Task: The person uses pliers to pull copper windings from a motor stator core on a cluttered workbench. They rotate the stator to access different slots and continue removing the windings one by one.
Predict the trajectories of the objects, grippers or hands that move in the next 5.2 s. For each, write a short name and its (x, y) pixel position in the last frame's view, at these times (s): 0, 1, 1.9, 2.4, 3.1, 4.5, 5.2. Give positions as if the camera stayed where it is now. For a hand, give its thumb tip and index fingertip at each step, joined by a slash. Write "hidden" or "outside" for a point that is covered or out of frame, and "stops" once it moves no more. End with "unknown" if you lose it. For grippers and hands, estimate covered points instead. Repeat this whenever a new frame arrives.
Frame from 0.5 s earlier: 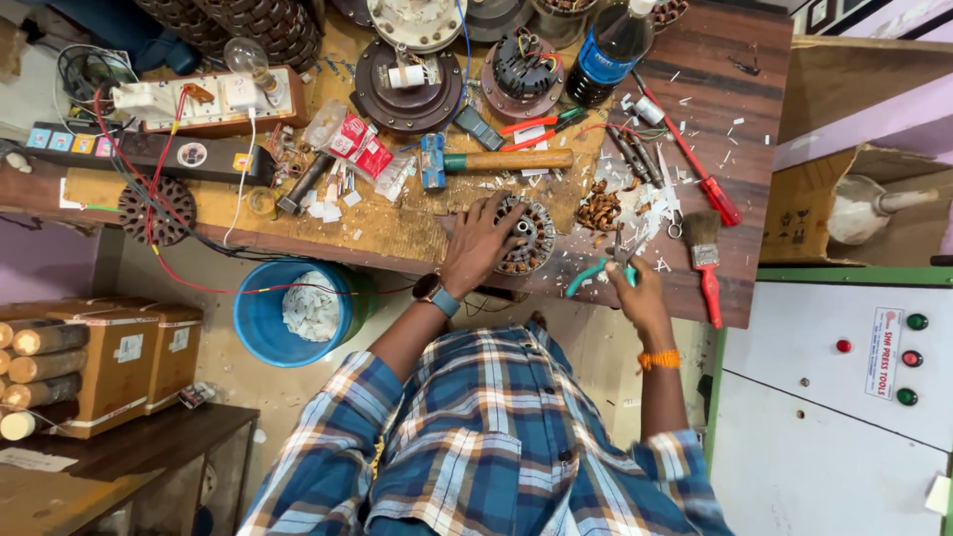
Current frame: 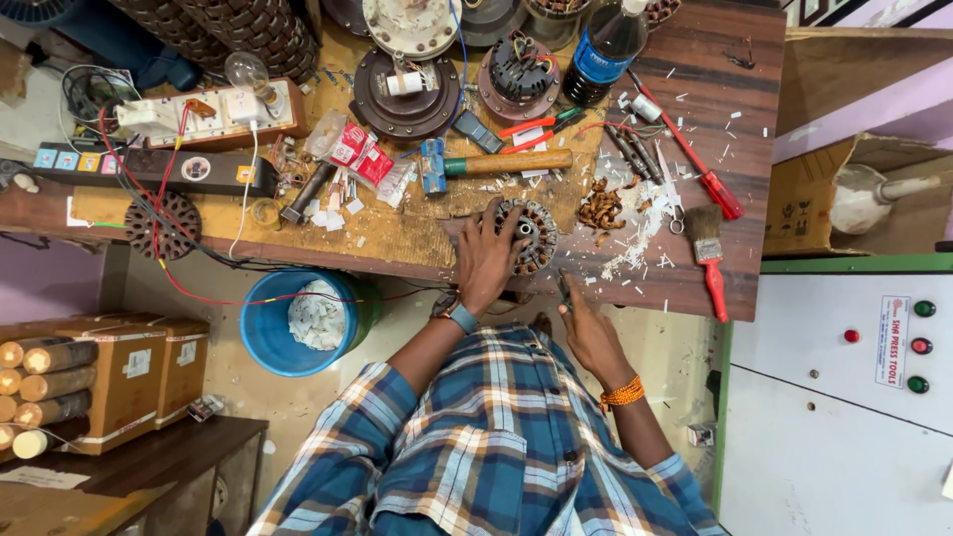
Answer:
teal-handled pliers: (566, 293) (562, 268) (627, 262) (615, 280) (583, 264) (616, 243) (635, 271)
left hand: (526, 239)/(517, 204) (526, 239)/(519, 206) (532, 240)/(534, 211) (535, 239)/(529, 219) (559, 272)/(507, 204) (551, 274)/(526, 202) (525, 278)/(520, 221)
right hand: (562, 306)/(569, 271) (594, 292)/(563, 251) (609, 235)/(625, 221) (627, 279)/(616, 292) (591, 282)/(584, 257) (617, 239)/(595, 242) (630, 292)/(639, 269)

